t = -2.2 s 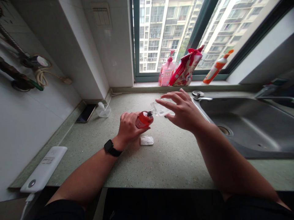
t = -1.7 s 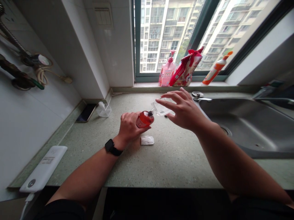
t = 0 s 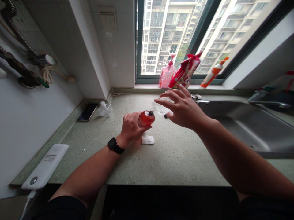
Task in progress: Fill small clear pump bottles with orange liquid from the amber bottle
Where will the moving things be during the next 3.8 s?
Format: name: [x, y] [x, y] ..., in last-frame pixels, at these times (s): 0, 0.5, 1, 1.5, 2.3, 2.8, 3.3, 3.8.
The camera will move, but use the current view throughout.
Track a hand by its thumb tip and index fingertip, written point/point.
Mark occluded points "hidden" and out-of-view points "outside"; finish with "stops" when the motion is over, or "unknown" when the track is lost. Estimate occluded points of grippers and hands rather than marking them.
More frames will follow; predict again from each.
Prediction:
small clear square bottle: [161, 107] [160, 107] [160, 107] [159, 106] [156, 106] [154, 106] [152, 106] [150, 106]
right hand: [169, 111]/[153, 102] [168, 111]/[151, 102] [166, 111]/[149, 103] [166, 110]/[148, 103] [163, 109]/[147, 103] [161, 108]/[145, 104] [160, 106]/[143, 104] [157, 107]/[141, 104]

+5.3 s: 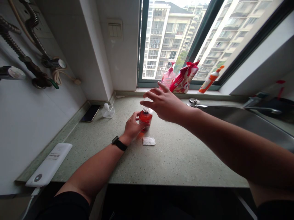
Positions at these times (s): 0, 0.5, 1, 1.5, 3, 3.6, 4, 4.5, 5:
amber bottle: [145, 119] [145, 119] [145, 119] [145, 119] [142, 117] [138, 116] stops
small clear square bottle: [148, 107] [147, 107] [147, 107] [150, 107] [160, 113] [154, 120] stops
left hand: [150, 125]/[142, 114] [149, 124]/[142, 114] [149, 124]/[142, 113] [150, 125]/[142, 114] [147, 122]/[139, 110] [142, 119]/[134, 110] [140, 117]/[133, 108] [150, 128]/[151, 119] [154, 126]/[152, 114]
right hand: [152, 107]/[140, 105] [149, 107]/[139, 105] [148, 106]/[138, 105] [156, 106]/[142, 103] [160, 120]/[164, 108] [154, 126]/[156, 118] [164, 118]/[166, 110] [176, 123]/[175, 120] [167, 118]/[169, 115]

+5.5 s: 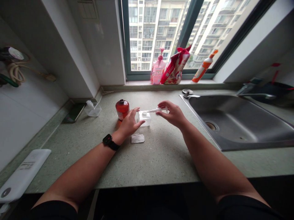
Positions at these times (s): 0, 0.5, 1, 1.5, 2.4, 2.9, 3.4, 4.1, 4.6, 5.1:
small clear square bottle: [145, 119] [146, 122] [145, 122] [145, 123] [145, 122] [145, 122] [145, 122] [142, 121] [84, 113] [85, 121]
white pump head with tube: [158, 110] [149, 111] [145, 113] [146, 115] [145, 115] [146, 115] [146, 115] [146, 116] [88, 108] [82, 115]
left hand: [144, 121]/[140, 108] [146, 126]/[141, 111] [144, 126]/[140, 112] [144, 126]/[140, 112] [144, 126]/[141, 112] [144, 125]/[140, 112] [144, 126]/[141, 112] [148, 127]/[142, 114] [96, 116]/[78, 106] [92, 120]/[76, 115]
right hand: [155, 113]/[158, 107] [146, 117]/[148, 106] [145, 119]/[144, 108] [150, 118]/[149, 106] [150, 119]/[146, 108] [150, 117]/[147, 108] [143, 119]/[144, 115] [145, 120]/[144, 115] [159, 110]/[158, 104] [154, 114]/[153, 108]

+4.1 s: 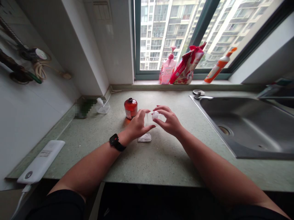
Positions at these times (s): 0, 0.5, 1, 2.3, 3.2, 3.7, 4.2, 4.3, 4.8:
amber bottle: [131, 109] [131, 109] [131, 109] [131, 109] [130, 109] [123, 107] [118, 105] stops
small clear square bottle: [150, 120] [95, 109] [95, 117] [99, 116] stops
white pump head with tube: [155, 115] [99, 105] [93, 112] [95, 110] stops
folded white tissue: [145, 138] [145, 138] [145, 138] [145, 138] [145, 138] [143, 137] [149, 107] [147, 106] [133, 112]
left hand: [156, 127]/[151, 113] [106, 112]/[90, 103] [102, 117]/[87, 111] unknown
right hand: [153, 119]/[153, 114] [168, 110]/[167, 104] [162, 114]/[162, 108] [165, 111]/[163, 108] [148, 130]/[145, 126] [146, 136]/[142, 134] [150, 109]/[148, 107] [149, 108]/[146, 106] [135, 112]/[133, 114]

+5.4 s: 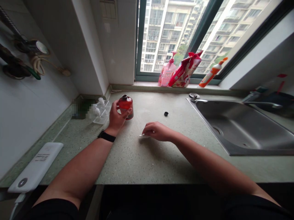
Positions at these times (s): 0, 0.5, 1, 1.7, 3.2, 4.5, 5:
amber bottle: [126, 107] [127, 108] [135, 113] [143, 118] stops
small black bottle cap: [166, 114] [166, 114] [166, 114] [160, 112] [145, 109] stops
folded white tissue: [144, 135] [137, 127] [150, 140] stops
left hand: [131, 109]/[122, 101] [132, 110]/[123, 102] [140, 116]/[131, 105] [148, 125]/[140, 112] [145, 124]/[140, 109] stops
right hand: [145, 133]/[142, 136] [140, 126]/[135, 128] [154, 129]/[152, 128] [159, 114]/[156, 112] [146, 112]/[145, 109] [149, 106]/[145, 107] [144, 111]/[141, 109]

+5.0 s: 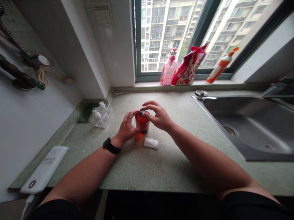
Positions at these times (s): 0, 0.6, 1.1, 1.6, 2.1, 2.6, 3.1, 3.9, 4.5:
amber bottle: [142, 122] [122, 109] [116, 109] stops
small black bottle cap: [143, 113] [121, 101] [114, 100] stops
left hand: [146, 126]/[139, 112] [128, 112]/[116, 100] [122, 110]/[110, 99] [120, 110]/[107, 97] [137, 118]/[136, 112] [146, 122]/[142, 130] [146, 123]/[141, 130] [146, 123]/[143, 131] [143, 120]/[141, 130]
right hand: [143, 114]/[140, 112] [147, 108]/[145, 102] [145, 111]/[143, 106] [149, 109]/[146, 102] [159, 114]/[160, 122] [155, 124]/[162, 132] [155, 124]/[162, 131] [155, 126]/[160, 132] [155, 126]/[156, 129]

